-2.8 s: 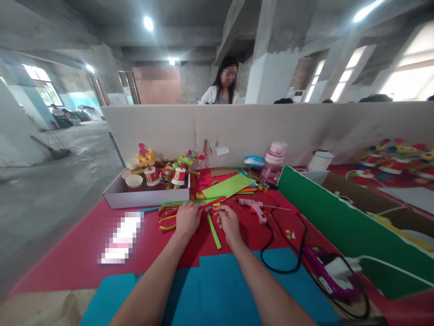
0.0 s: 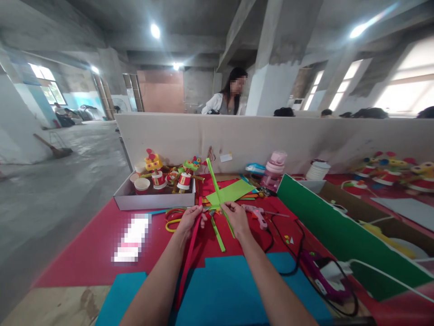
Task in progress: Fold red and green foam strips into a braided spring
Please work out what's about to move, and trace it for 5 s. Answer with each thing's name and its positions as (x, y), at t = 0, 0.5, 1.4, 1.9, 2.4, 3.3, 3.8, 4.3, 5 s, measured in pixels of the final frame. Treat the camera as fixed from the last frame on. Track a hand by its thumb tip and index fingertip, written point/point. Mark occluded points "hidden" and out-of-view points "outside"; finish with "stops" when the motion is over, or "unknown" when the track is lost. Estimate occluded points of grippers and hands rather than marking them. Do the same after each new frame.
red foam strip: (190, 254) (183, 243) (189, 244) (191, 244) (196, 255) (201, 246) (201, 248) stops
green foam strip: (219, 195) (219, 192) (213, 206) (214, 203) (215, 203) (219, 203) (219, 204) (240, 216) (240, 216)
green foam strip: (218, 235) (218, 235) (217, 226) (218, 220) (221, 223) stops
left hand: (203, 206)/(205, 211) (182, 199)/(184, 201) (186, 201)/(189, 203) (187, 201)/(190, 203) (201, 207)/(202, 211) (204, 208)/(205, 214) stops
right hand: (221, 203)/(221, 206) (226, 209)/(224, 210) (221, 229)/(222, 229) (225, 220)/(224, 220) (225, 222)/(224, 219) (209, 186)/(206, 184) (207, 187)/(206, 187) (201, 196)/(200, 193) (202, 195)/(198, 192)

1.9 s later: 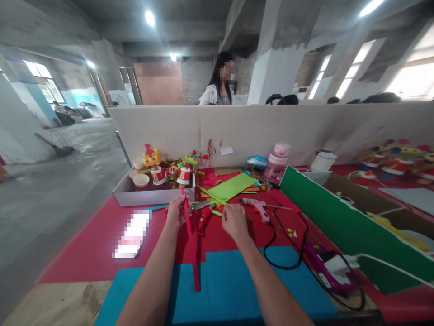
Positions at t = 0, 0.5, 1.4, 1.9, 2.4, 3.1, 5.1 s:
red foam strip: (191, 238) (196, 250) (201, 240) (201, 243) (201, 243) (201, 245) (201, 205)
green foam strip: (214, 197) (215, 197) (218, 197) (219, 199) (241, 210) (241, 210) (222, 204)
left hand: (185, 196)/(189, 198) (200, 202)/(201, 206) (204, 203)/(204, 209) (204, 203)/(205, 209) (204, 203)/(205, 209) (204, 203)/(205, 209) (210, 211)/(203, 209)
right hand: (225, 214)/(224, 214) (225, 216)/(224, 213) (209, 180)/(205, 178) (206, 181)/(206, 181) (201, 190)/(199, 187) (202, 189)/(198, 186) (222, 208)/(225, 206)

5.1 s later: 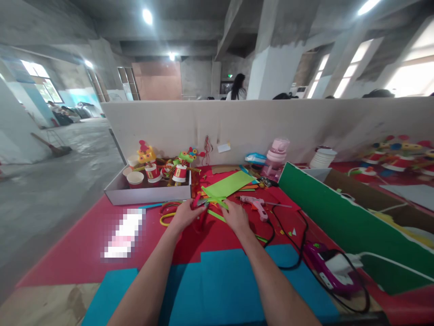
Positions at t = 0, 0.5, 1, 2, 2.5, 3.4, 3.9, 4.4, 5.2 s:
red foam strip: (196, 203) (193, 218) (188, 237) (208, 259) (201, 259) (187, 263) (188, 261) (189, 267) (188, 268)
green foam strip: (218, 202) (221, 207) (219, 192) (227, 221) (266, 250) (235, 232) (240, 235) (245, 237) (243, 249)
pink hot glue gun: (256, 205) (256, 205) (256, 205) (256, 205) (256, 205) (256, 205) (254, 200) (255, 200) (234, 205)
left hand: (206, 208)/(199, 207) (196, 214)/(197, 210) (191, 190)/(199, 193) (213, 207)/(210, 214) (208, 203)/(209, 208) (200, 203)/(204, 207) (206, 206)/(210, 211) (209, 209)/(213, 215) (211, 211)/(215, 216)
right hand: (219, 206)/(222, 204) (226, 213)/(225, 211) (229, 195)/(222, 203) (218, 203)/(214, 201) (216, 208)/(215, 215) (231, 211)/(228, 212) (243, 199)/(243, 198) (258, 208)/(260, 201) (232, 209)/(234, 221)

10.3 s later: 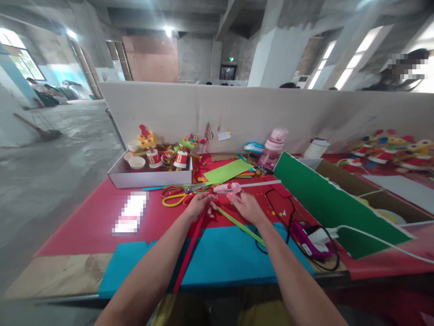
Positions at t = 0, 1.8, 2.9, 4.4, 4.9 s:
red foam strip: (191, 244) (188, 235) (194, 236) (189, 242) (189, 242)
green foam strip: (240, 225) (240, 224) (216, 192) stops
pink hot glue gun: (229, 189) (247, 187) (253, 190) stops
left hand: (214, 195)/(216, 198) (206, 187)/(205, 190) (208, 190)/(206, 193) (213, 195)/(211, 196) (213, 195)/(212, 195)
right hand: (229, 195)/(231, 199) (242, 185)/(248, 188) (217, 192)/(215, 194) (211, 192)/(214, 197) (211, 192)/(215, 197)

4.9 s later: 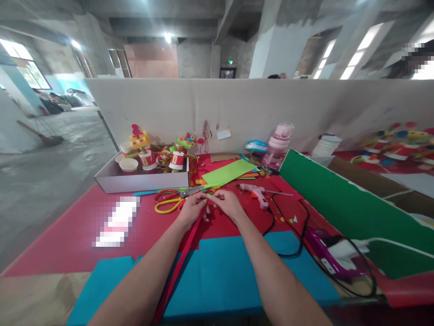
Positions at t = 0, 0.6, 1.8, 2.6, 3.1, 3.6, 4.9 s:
red foam strip: (182, 256) (182, 256) (197, 259) (233, 195) (246, 190) (251, 192) (245, 190)
green foam strip: (213, 197) (212, 198) (229, 205) (196, 161) (203, 170) (202, 160) (200, 173)
left hand: (211, 199)/(210, 200) (211, 199)/(210, 200) (195, 193)/(195, 195) (193, 190)/(191, 190) (205, 193)/(203, 196) (206, 193)/(204, 195) (206, 196)/(203, 199)
right hand: (208, 196)/(213, 202) (209, 196)/(213, 197) (221, 185)/(225, 184) (199, 197)/(199, 195) (207, 192)/(206, 193) (208, 192)/(206, 193) (206, 196)/(208, 197)

